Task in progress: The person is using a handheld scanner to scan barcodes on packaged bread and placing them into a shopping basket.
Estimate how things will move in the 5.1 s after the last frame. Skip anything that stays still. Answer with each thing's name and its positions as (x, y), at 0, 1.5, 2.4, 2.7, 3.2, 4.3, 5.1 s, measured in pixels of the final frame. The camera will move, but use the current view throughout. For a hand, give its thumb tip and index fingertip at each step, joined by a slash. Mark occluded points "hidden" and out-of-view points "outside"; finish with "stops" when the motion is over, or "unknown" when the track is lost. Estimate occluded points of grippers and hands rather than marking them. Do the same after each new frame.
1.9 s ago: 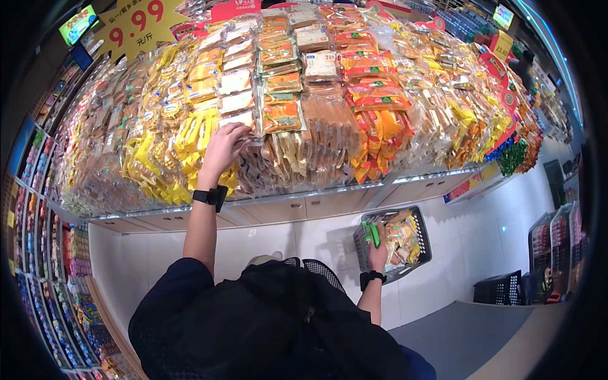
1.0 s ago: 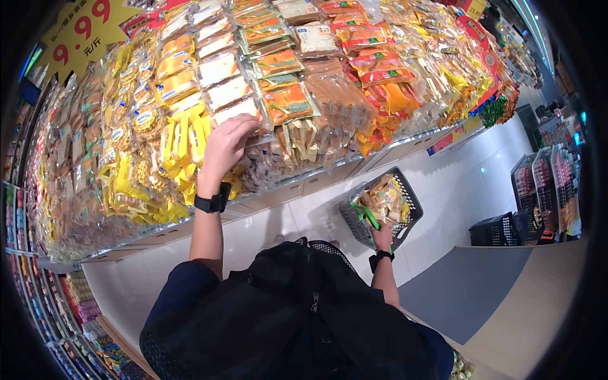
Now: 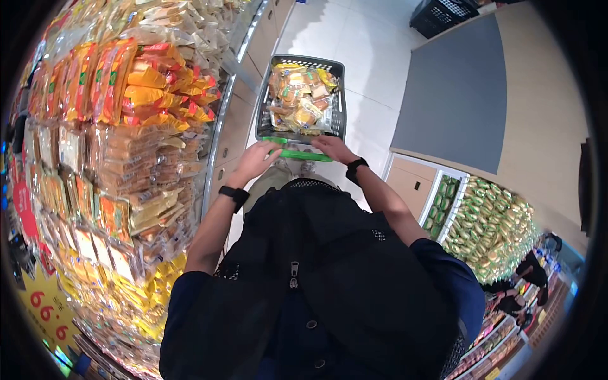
black shopping basket with green handle: (302, 103) (306, 75) (302, 159) (300, 159) (290, 167) (277, 222) (288, 218)
yellow packet of round bread: (306, 114) (289, 84) (232, 274) (222, 290) (212, 300) (219, 308) (223, 308)
left hand: (280, 152)/(277, 149) (296, 106)/(282, 99) (232, 296)/(217, 284) (220, 308)/(211, 298) (209, 312)/(205, 303) (213, 320)/(206, 311) (218, 321)/(211, 312)
right hand: (312, 147)/(312, 143) (305, 82)/(300, 83) (288, 175)/(296, 167) (289, 178)/(301, 169) (288, 197)/(295, 188) (284, 247)/(292, 236) (282, 247)/(289, 239)

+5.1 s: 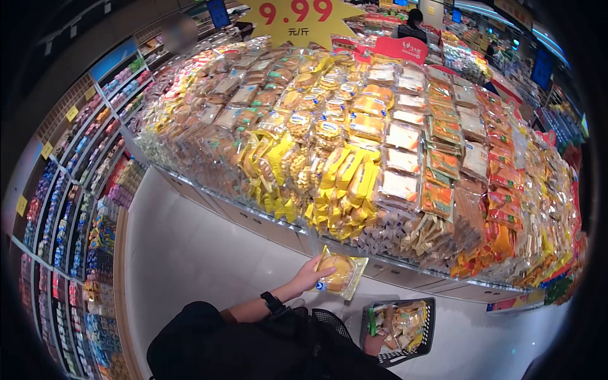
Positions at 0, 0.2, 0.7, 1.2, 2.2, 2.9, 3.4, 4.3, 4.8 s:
black shopping basket with green handle: (399, 330) (396, 329) (359, 324) (347, 325) (342, 322) (334, 320) (348, 322) stops
yellow packet of round bread: (340, 273) (327, 272) (260, 244) (236, 224) (244, 165) (265, 141) hidden hidden hidden
left hand: (334, 265)/(333, 255) (317, 267)/(318, 258) (225, 236)/(233, 231) (200, 211)/(206, 207) (212, 140)/(217, 136) (226, 135)/(231, 127) (277, 181)/(286, 186) (335, 316)/(338, 310) (347, 318)/(350, 310)
right hand: (368, 327)/(371, 332) (363, 328)/(370, 329) (325, 320)/(328, 327) (304, 310)/(308, 317) (299, 294)/(302, 302) (297, 285)/(301, 299) (314, 297)/(318, 299) (357, 330)/(356, 331) (374, 323)/(373, 323)

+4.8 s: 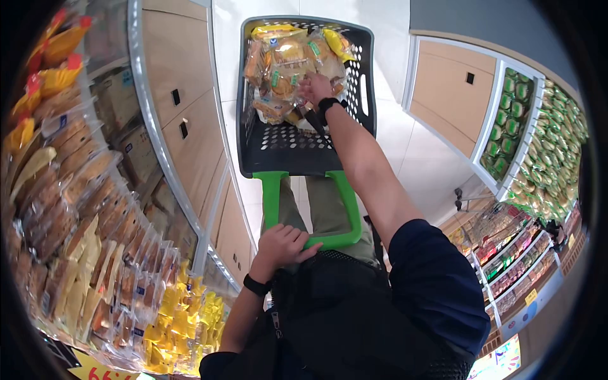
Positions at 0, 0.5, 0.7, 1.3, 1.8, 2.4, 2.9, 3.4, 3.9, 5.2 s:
black shopping basket with green handle: (306, 103) (304, 94) (305, 91) (325, 62) (325, 62) (325, 62) (325, 62) (325, 62) (355, 256) outside
yellow packet of round bread: (324, 59) (334, 52) (356, 86) (263, 348) outside outside (180, 376) outside hidden hidden
left hand: (317, 239)/(299, 239) (327, 236)/(311, 241) (327, 244)/(317, 240) (263, 363)/(218, 349) outside/(233, 379) outside outside outside outside (394, 74)/(353, 85)
right hand: (304, 73)/(303, 71) (318, 61)/(319, 60) (354, 88)/(351, 83) (315, 338)/(297, 335) (258, 364)/(260, 358) (257, 350)/(259, 346) (299, 347)/(296, 341) (300, 306)/(308, 285) (308, 282)/(312, 267) (395, 44)/(397, 66)

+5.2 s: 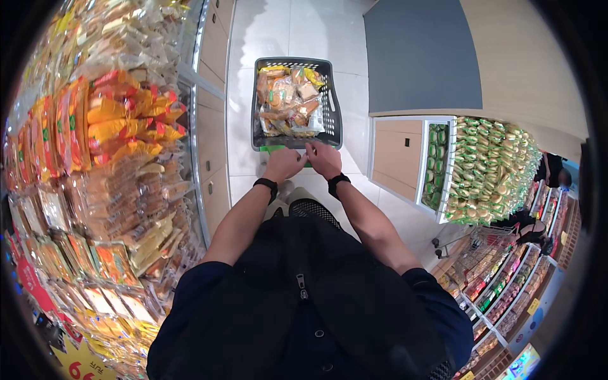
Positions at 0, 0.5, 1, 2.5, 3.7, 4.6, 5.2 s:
black shopping basket with green handle: (295, 104) (312, 67) (304, 36) outside outside outside outside
white and clear bread packet with red label: (313, 119) (313, 119) (313, 119) (313, 119) (299, 59) outside outside
left hand: (307, 155)/(296, 161) (318, 106)/(310, 113) (310, 56)/(301, 66) outside outside outside outside
right hand: (307, 144)/(313, 151) (322, 95)/(327, 102) (314, 52)/(320, 60) outside (312, 19)/(310, 21) outside outside

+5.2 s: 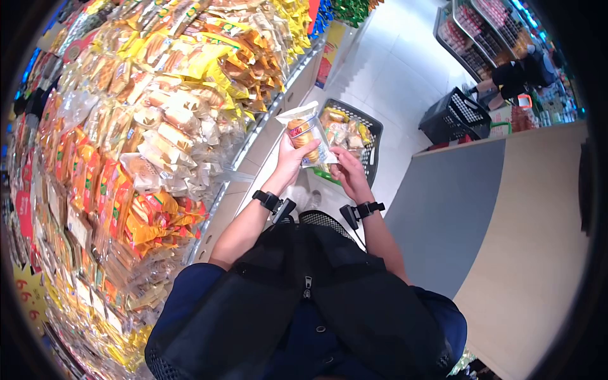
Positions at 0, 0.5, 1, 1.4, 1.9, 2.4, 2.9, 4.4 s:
black shopping basket with green handle: (348, 141) (348, 147) (338, 156) (329, 171) (321, 212) (293, 245) (268, 272) (234, 331)
white and clear bread packet with red label: (306, 135) (285, 175) (236, 228) (206, 272) (212, 319) (196, 332) (181, 344) outside
left hand: (316, 138)/(306, 122) (295, 169)/(280, 156) (248, 225)/(239, 206) (213, 269)/(207, 250) (217, 312)/(211, 295) (200, 331)/(196, 314) (184, 346)/(183, 334) outside/(167, 373)
right hand: (340, 153)/(330, 146) (325, 172)/(324, 168) (330, 185)/(337, 185) (316, 214)/(327, 204) (296, 263)/(302, 256) (265, 299)/(273, 292) (238, 327)/(245, 321) (212, 367)/(216, 364)

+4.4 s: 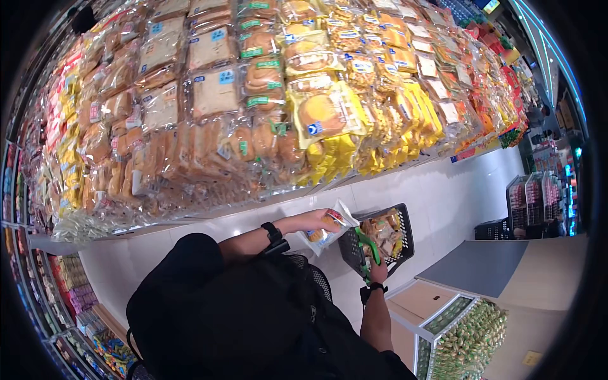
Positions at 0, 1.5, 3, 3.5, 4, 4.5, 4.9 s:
black shopping basket with green handle: (378, 241) (219, 280) (145, 310) (140, 304) (140, 305) (150, 315) (159, 315)
white and clear bread packet with red label: (328, 228) (135, 262) (58, 279) (19, 242) (32, 195) (35, 209) hidden
left hand: (338, 227)/(338, 216) (122, 273)/(134, 257) (51, 281)/(54, 269) unknown
right hand: (371, 256)/(376, 255) (215, 292)/(225, 291) (140, 317)/(145, 318) (137, 312)/(143, 314) (135, 312)/(141, 313) (138, 314)/(143, 312) (141, 313)/(147, 311)

